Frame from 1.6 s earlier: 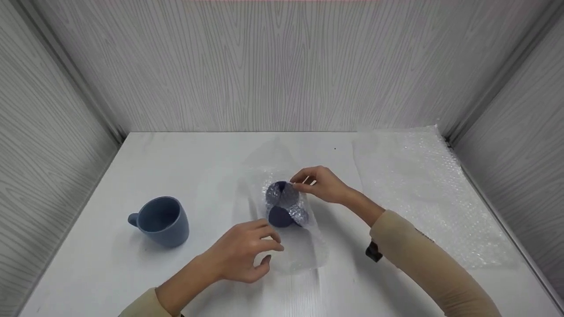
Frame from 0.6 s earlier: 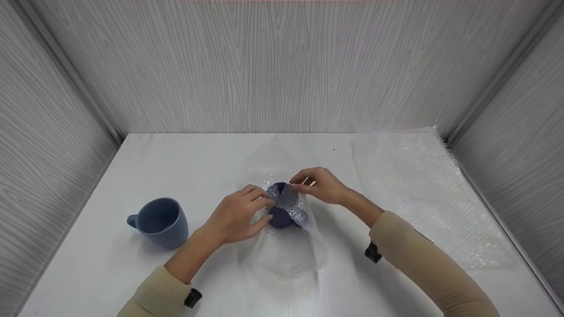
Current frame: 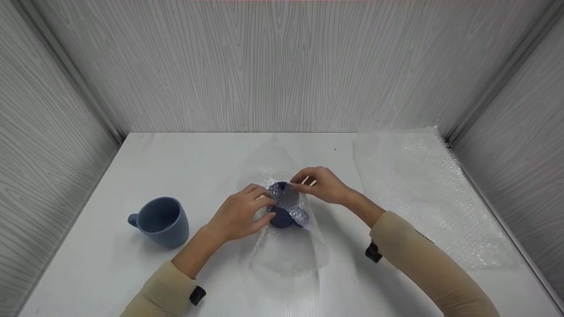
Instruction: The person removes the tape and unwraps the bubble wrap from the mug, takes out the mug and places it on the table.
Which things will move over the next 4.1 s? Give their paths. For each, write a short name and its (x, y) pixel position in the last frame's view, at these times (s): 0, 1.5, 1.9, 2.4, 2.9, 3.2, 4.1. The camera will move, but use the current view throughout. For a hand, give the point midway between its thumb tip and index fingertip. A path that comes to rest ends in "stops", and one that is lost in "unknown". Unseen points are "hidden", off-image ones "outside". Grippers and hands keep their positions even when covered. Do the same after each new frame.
right hand: (288, 182) (282, 185) (283, 186) (287, 187) (296, 187) (300, 187) unknown

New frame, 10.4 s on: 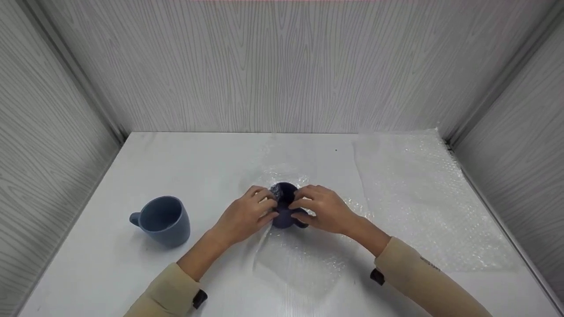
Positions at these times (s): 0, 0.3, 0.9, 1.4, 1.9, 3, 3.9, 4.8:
left hand: (273, 207) (273, 206) (263, 202) (258, 199) (251, 198) (238, 201) (227, 210) (228, 210)

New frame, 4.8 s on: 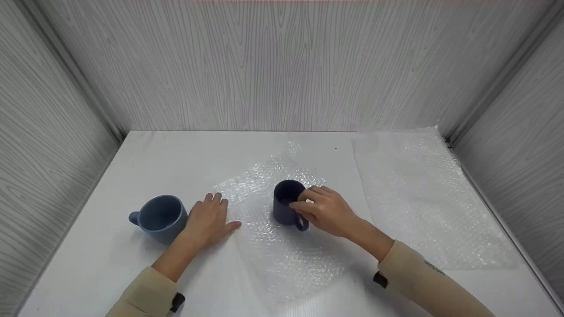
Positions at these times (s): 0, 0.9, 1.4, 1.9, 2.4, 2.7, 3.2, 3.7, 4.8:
dark navy mug: (288, 203) (289, 202) (289, 202) (289, 202) (289, 202) (290, 202) (290, 202) (283, 197) (227, 189)
left hand: (227, 209) (258, 196) (281, 195) (289, 195) (296, 195) (298, 195) (298, 196) (290, 193) (232, 177)
right hand: (290, 204) (305, 207) (314, 219) (315, 232) (315, 238) stops

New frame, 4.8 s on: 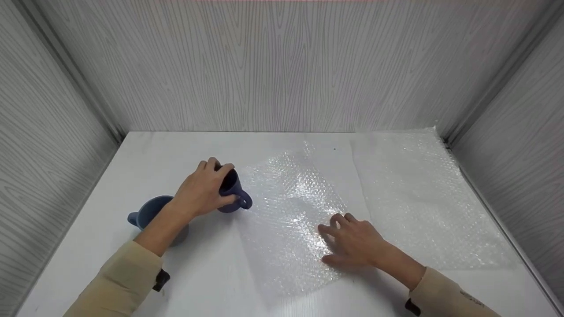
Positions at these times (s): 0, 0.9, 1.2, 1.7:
dark navy mug: (226, 189) (204, 190) (204, 190) hidden
clear bubble wrap sheet: (294, 219) (303, 214) (305, 212) hidden
left hand: (231, 177) (208, 175) (207, 175) unknown

